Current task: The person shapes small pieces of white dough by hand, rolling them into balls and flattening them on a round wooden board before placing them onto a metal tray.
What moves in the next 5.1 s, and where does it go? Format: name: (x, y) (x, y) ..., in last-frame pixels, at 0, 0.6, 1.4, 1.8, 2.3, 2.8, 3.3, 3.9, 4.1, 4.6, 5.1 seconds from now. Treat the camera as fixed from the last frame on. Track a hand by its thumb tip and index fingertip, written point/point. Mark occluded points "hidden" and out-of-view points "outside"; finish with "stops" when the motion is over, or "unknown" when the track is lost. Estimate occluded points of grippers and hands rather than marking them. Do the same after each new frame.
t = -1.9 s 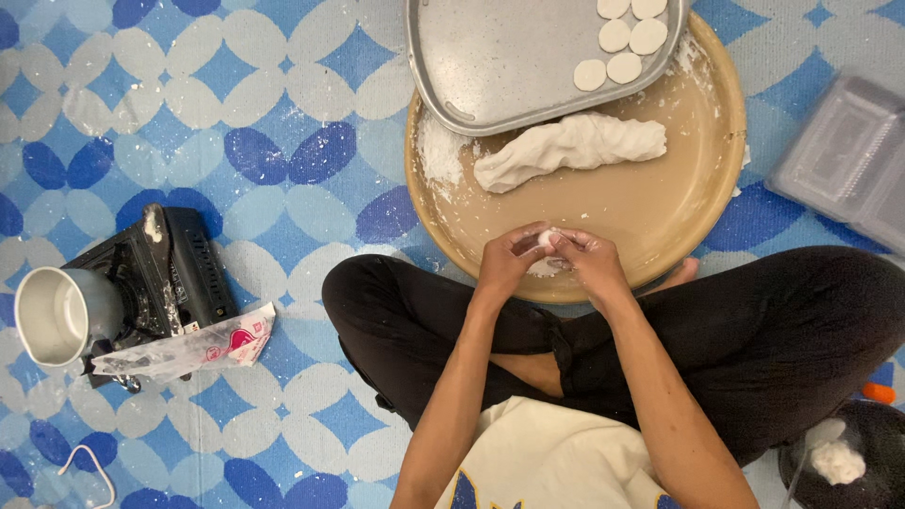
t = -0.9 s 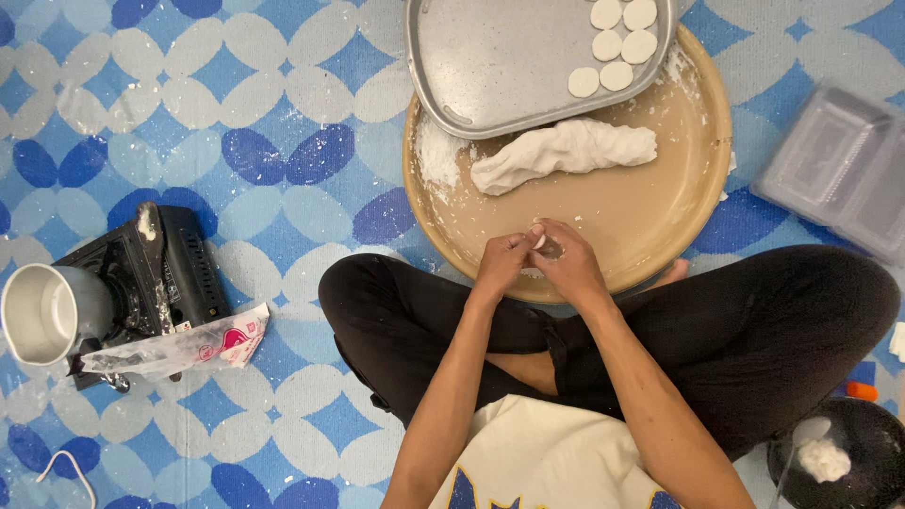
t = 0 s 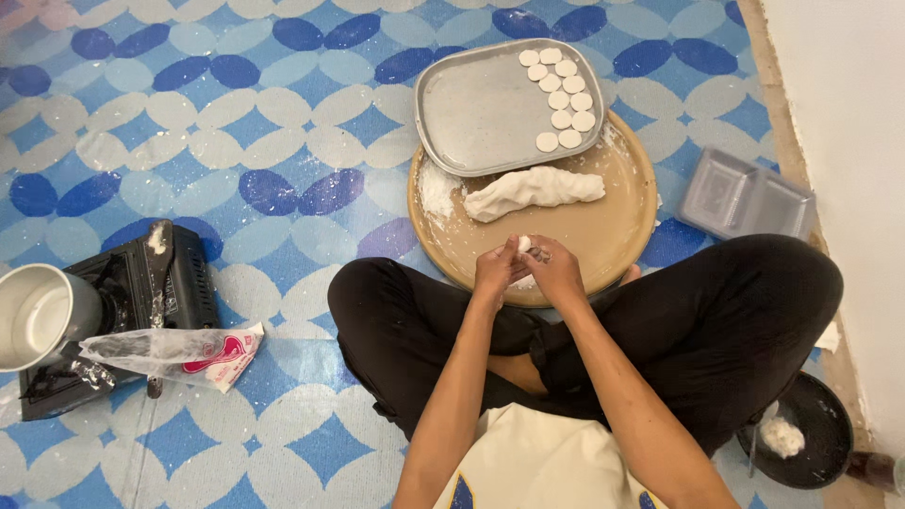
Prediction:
small piece of white dough: (523, 245) (526, 243) (528, 239) (532, 226) stops
left hand: (516, 232)/(526, 249) (514, 231)/(522, 251) (525, 239)/(519, 237) (536, 230)/(523, 220) stops
right hand: (521, 261)/(527, 241) (521, 251)/(529, 238) (534, 245)/(525, 230) (539, 236)/(538, 217) (539, 235)/(537, 209) (536, 217)/(536, 211) (535, 220)/(538, 214) (534, 216)/(536, 212) (534, 222)/(534, 216) (538, 212)/(540, 211) (536, 213)/(540, 208)

